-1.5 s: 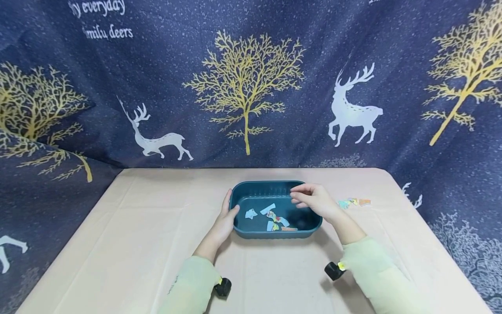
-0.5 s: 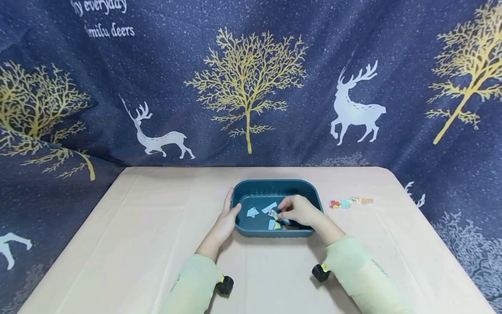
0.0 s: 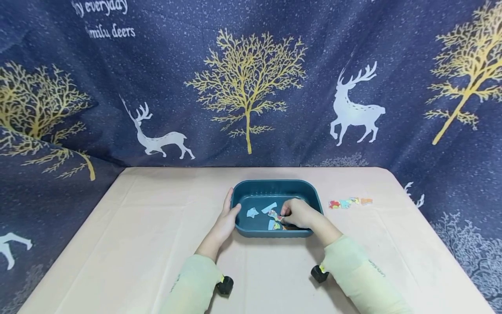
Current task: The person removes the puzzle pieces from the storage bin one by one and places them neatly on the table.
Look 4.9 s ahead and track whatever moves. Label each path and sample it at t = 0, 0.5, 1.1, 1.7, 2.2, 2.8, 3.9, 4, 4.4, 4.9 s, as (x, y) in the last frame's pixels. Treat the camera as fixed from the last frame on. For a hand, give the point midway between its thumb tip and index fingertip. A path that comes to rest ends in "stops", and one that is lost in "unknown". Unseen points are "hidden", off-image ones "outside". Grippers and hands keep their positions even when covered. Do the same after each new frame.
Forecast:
long multicolored puzzle piece: (278, 217) (278, 217) (277, 205) (292, 198) (319, 197) (349, 196) (386, 197) (388, 198) (389, 200) (385, 200)
right hand: (282, 220) (281, 217) (281, 207) (298, 197) (324, 189) (354, 188) (397, 193) (400, 194) (400, 197) (394, 198)

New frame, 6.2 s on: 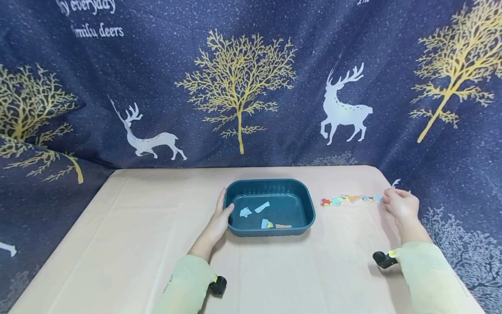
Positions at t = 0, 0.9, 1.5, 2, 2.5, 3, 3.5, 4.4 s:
blue and yellow puzzle piece: (267, 224) (267, 224) (267, 224) (267, 224) (267, 224) (266, 224) (266, 223) (286, 199)
right hand: (389, 191) (352, 183) (320, 184) (290, 191) (264, 213) (265, 226) (268, 218) (286, 197)

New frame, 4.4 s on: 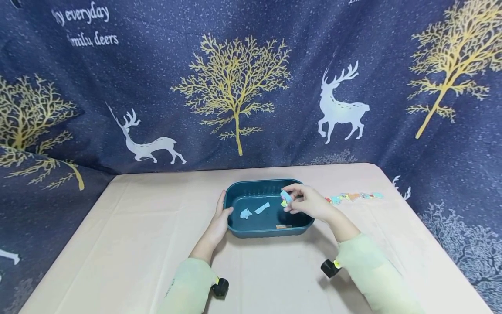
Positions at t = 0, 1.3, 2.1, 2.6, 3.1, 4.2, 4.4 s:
blue and yellow puzzle piece: (285, 199) (329, 205) (329, 208) stops
right hand: (286, 197) (338, 202) (340, 205) (341, 200) (325, 191) (269, 200) (264, 202)

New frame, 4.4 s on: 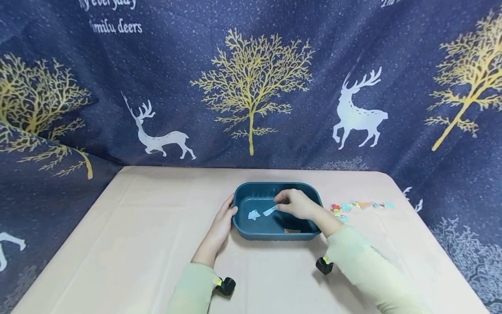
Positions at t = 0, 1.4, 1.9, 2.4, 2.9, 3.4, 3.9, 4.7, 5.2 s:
light blue strip puzzle piece: (270, 210) (282, 206) (296, 197) (317, 194) (336, 195) (355, 200) (362, 207) (358, 214) (357, 217)
right hand: (274, 205) (278, 202) (295, 191) (321, 189) (342, 194) (361, 197) (368, 204) (368, 211) (378, 208)

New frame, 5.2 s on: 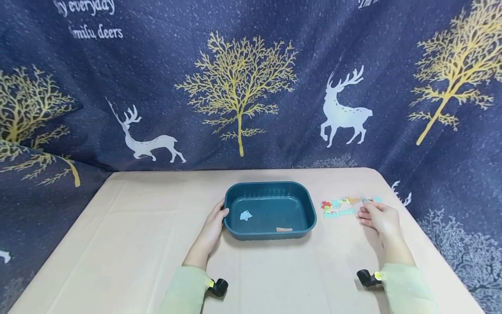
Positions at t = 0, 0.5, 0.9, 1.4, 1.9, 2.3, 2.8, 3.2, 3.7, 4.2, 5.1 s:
right hand: (367, 204) (348, 195) (332, 191) (316, 190) (300, 189) (285, 192) (267, 197) (254, 200) (245, 208) (246, 214) (248, 218)

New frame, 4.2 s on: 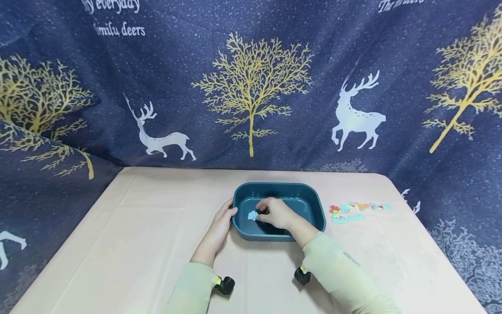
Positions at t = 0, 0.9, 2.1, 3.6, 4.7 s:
small star-like light blue puzzle piece: (253, 215) (255, 218) (274, 210) (333, 201) (362, 205)
right hand: (254, 214) (257, 218) (272, 209) (334, 199) (364, 203)

